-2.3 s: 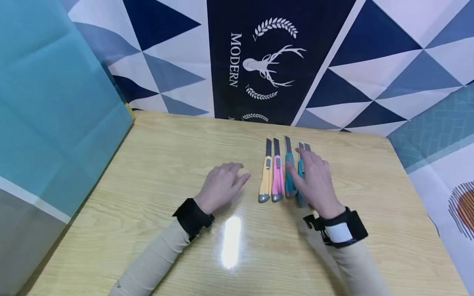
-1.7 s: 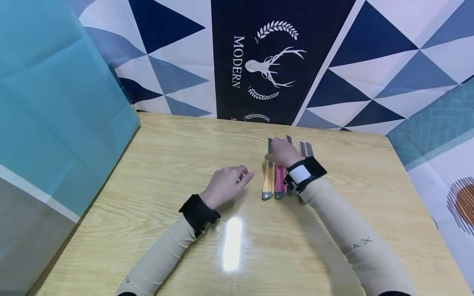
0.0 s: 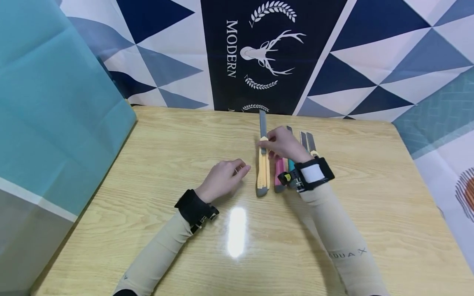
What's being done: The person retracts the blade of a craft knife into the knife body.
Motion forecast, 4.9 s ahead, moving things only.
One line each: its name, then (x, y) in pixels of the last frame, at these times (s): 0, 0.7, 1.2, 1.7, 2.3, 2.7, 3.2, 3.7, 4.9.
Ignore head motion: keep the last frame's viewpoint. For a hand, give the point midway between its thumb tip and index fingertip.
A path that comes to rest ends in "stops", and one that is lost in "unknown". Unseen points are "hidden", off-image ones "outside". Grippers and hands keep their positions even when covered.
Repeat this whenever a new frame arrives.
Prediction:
yellow craft knife: (263, 163) (274, 149) (279, 145) (272, 145) (271, 144) (271, 143) stops
left hand: (257, 169) (278, 167) (276, 170) (274, 167) (274, 166) (271, 169) (270, 166) stops
right hand: (270, 147) (285, 130) (288, 129) (282, 132) (282, 132) (280, 130) stops

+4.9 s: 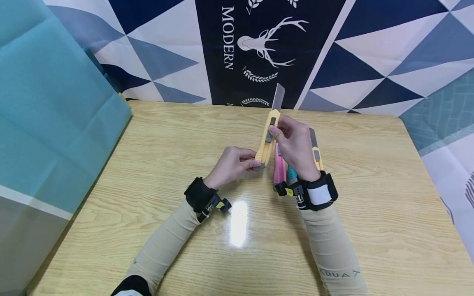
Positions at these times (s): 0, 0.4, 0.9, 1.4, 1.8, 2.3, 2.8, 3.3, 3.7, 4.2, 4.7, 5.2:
yellow craft knife: (267, 137) (267, 134) (268, 132) (269, 132) (268, 133) (268, 134) (268, 133) (267, 133) (267, 131) (265, 126) stops
left hand: (268, 162) (267, 158) (267, 155) (267, 156) (267, 156) (267, 157) (267, 157) (267, 156) (267, 154) (263, 149) stops

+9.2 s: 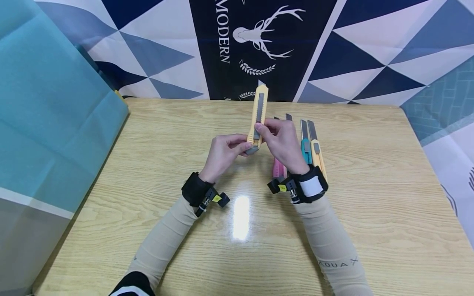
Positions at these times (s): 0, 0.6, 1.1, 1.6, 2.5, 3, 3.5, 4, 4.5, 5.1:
yellow craft knife: (258, 117) (258, 117) (257, 118) (257, 117) (255, 117) (255, 117) (254, 120) (237, 136) (228, 139) (202, 145)
left hand: (260, 141) (259, 141) (259, 141) (258, 142) (258, 141) (257, 142) (251, 135) (244, 129) (236, 129) (209, 135)
right hand: (263, 126) (262, 128) (261, 128) (261, 129) (260, 129) (259, 129) (257, 132) (247, 148) (244, 143) (249, 143)

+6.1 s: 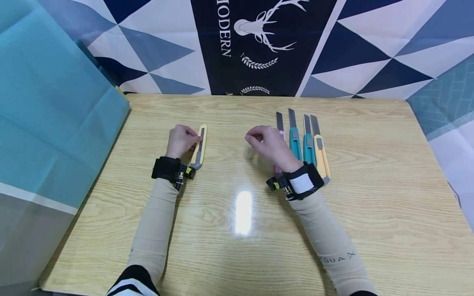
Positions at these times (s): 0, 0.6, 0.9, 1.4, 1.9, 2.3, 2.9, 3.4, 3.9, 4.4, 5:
pink craft knife: (281, 138) (281, 138) (281, 138) (281, 138) (284, 154) (287, 155) (281, 156) (281, 142) (281, 135) (283, 133) (286, 133)
left hand: (207, 138) (203, 129) (217, 124) (269, 155) (271, 157) stops
right hand: (253, 137) (273, 124) (285, 128) (287, 139) (285, 143) (284, 146) (277, 143) (276, 131) (279, 125) (280, 115) (281, 117)

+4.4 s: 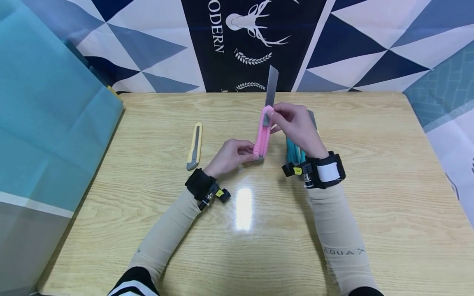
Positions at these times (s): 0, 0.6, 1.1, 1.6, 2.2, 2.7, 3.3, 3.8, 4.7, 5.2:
pink craft knife: (264, 132) (266, 131) (266, 132) (267, 132) (267, 132) (266, 132) (266, 131) (265, 130) (261, 122) (262, 123)

